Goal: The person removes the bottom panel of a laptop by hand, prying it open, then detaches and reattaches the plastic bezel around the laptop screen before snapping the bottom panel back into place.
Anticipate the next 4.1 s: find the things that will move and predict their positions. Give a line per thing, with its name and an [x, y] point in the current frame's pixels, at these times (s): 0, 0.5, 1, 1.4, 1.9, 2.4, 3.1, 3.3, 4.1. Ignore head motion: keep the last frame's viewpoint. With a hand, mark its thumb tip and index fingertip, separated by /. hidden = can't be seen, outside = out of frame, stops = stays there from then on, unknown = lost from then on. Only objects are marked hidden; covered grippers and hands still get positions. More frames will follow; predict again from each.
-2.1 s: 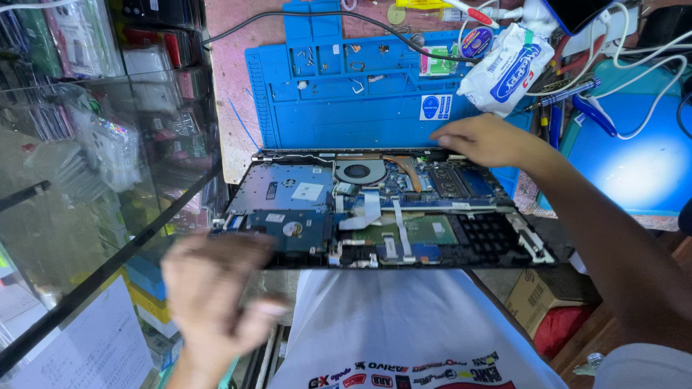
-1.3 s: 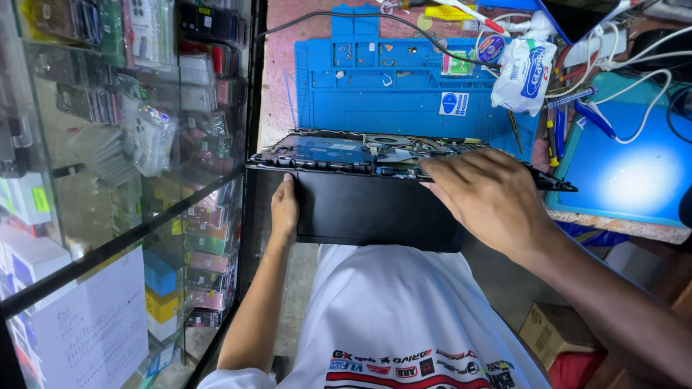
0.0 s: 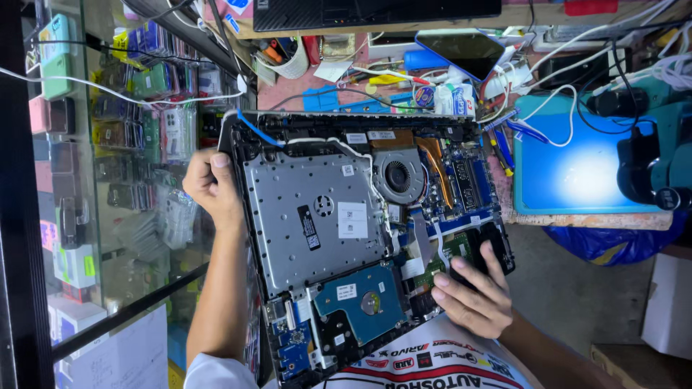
laptop with silver lid and exposed internals: [362, 227] [337, 204] [340, 208] [351, 190] [330, 179] [300, 186] [303, 195] [303, 199] [307, 204]
left hand: [218, 156]/[225, 162] [208, 116]/[191, 132] [267, 128]/[244, 131] [258, 127]/[238, 127] [301, 158]/[266, 119] [307, 190]/[255, 167] [302, 179]/[258, 165] [300, 185]/[260, 172] [249, 187]/[244, 187]
right hand: [440, 293]/[438, 290] [392, 260]/[393, 261] [373, 277]/[376, 277] [398, 159]/[399, 138] [355, 149]/[345, 129] [337, 175]/[325, 153] [338, 183]/[316, 157] [339, 179]/[323, 158] [342, 175]/[327, 156]

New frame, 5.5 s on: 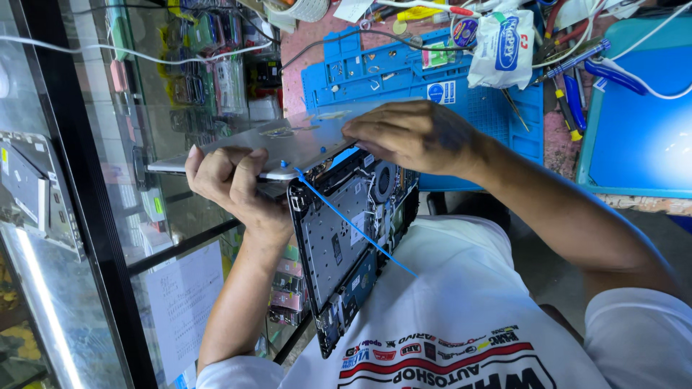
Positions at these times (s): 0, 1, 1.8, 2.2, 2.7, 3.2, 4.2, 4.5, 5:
left hand: [299, 158]/[253, 152] [301, 158]/[263, 151] [302, 162]/[259, 158] [300, 164]/[261, 163] [301, 159]/[261, 159] [277, 160]/[260, 167] [287, 158]/[259, 161] [297, 157]/[261, 157] [290, 160]/[263, 162]
right hand: [363, 148]/[347, 133] [391, 128]/[383, 113] [395, 127]/[387, 112] [403, 122]/[393, 102] [401, 117]/[398, 105] [413, 114]/[398, 99] [406, 120]/[394, 104] [409, 118]/[393, 103] [416, 114]/[403, 96]

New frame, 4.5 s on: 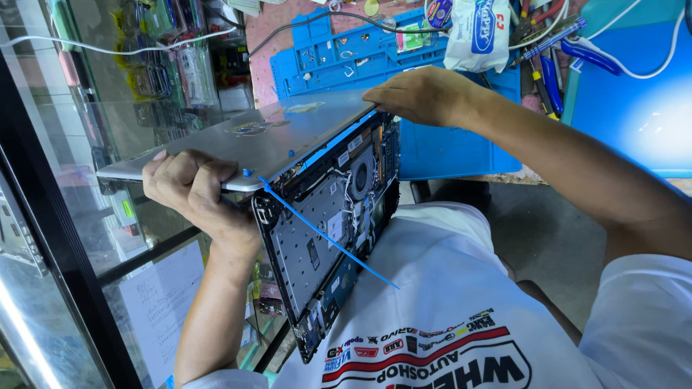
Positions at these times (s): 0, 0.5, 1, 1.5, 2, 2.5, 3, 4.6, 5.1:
laptop with silver lid and exposed internals: [301, 186] [303, 187] [299, 187] [304, 187] [305, 184] [313, 192] [389, 169] [378, 146] [371, 150]
left hand: [263, 162]/[223, 165] [256, 165]/[226, 169] [255, 169]/[221, 172] [270, 168]/[234, 173] [278, 166]/[234, 167] [242, 173]/[234, 138] [299, 163]/[278, 144] [278, 195]/[296, 197] [292, 200]/[279, 188]
right hand: [384, 110]/[365, 95] [390, 105]/[375, 87] [392, 102]/[378, 86] [399, 103]/[386, 88] [393, 102]/[385, 90] [405, 199]/[409, 164] [407, 278]/[420, 241] unknown

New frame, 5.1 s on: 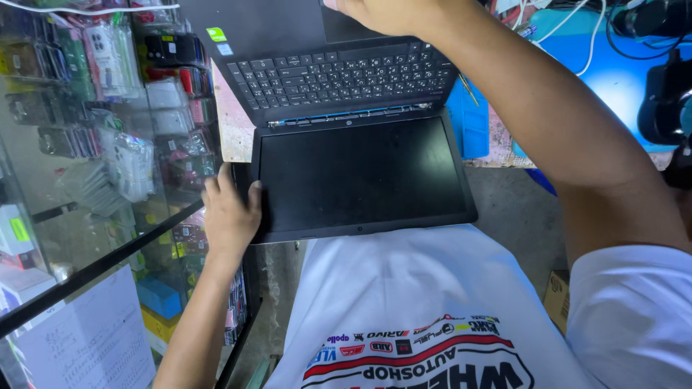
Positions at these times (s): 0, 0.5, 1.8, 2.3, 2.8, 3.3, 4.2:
laptop with silver lid and exposed internals: [348, 124] [341, 124] [343, 114] [346, 111] [345, 112] [350, 110] [342, 123]
left hand: [259, 184]/[241, 171] [303, 45]/[274, 6] [303, 66]/[291, 53] unknown

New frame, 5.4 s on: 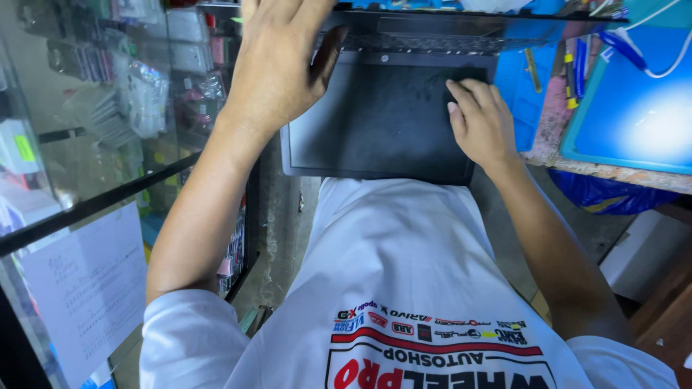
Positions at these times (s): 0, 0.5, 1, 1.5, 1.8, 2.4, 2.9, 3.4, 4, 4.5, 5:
laptop with silver lid and exposed internals: [384, 81] [381, 76] [364, 74] [418, 148] [389, 158] [379, 114] [348, 124] [333, 121] [331, 119] [325, 118] [341, 112]
left hand: [324, 44]/[331, 2] [296, 63]/[271, 43] [290, 56]/[267, 34] [226, 21]/outside [165, 5]/outside [257, 27]/outside [244, 85]/[190, 53] [244, 87]/[185, 51] [239, 77]/[187, 45] [237, 73]/[186, 42] [245, 63]/[192, 21]
right hand: [454, 108]/[452, 85] [429, 81]/[424, 4] [439, 80]/[447, 43] [504, 224]/[489, 185] [474, 226]/[461, 206] [410, 213]/[411, 171] [312, 46]/outside [310, 53]/[277, 11] [336, 43]/[296, 2] [347, 37]/[312, 4] [426, 182]/[444, 109]

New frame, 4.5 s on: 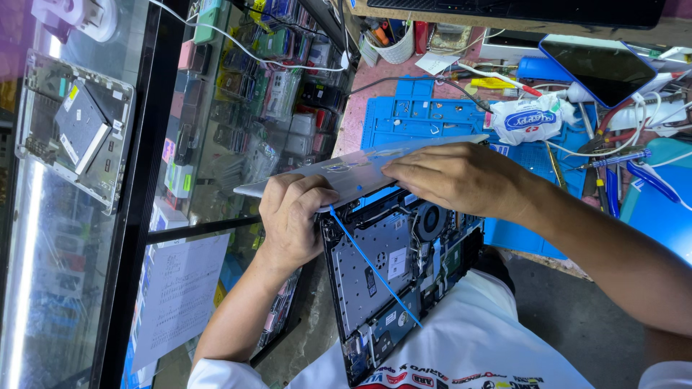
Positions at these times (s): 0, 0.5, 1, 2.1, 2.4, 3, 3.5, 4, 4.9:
laptop with silver lid and exposed internals: [384, 232] [392, 233] [415, 252] [451, 201] [452, 194] [468, 192] [476, 203] [467, 190] [480, 187]
left hand: [342, 200]/[326, 189] [348, 198]/[332, 184] [381, 206]/[395, 178] [404, 166]/[390, 148] [389, 169]/[376, 152] [389, 161]/[386, 166] [395, 174]/[392, 176] [375, 206]/[372, 211] [388, 243]/[393, 244]
right hand: [407, 189]/[390, 172] [453, 291]/[470, 241] [478, 296]/[476, 273] [508, 188]/[521, 180] [503, 165]/[512, 160] [543, 194]/[561, 180] [580, 233]/[578, 243] [543, 279]/[545, 290] [444, 268]/[439, 270]

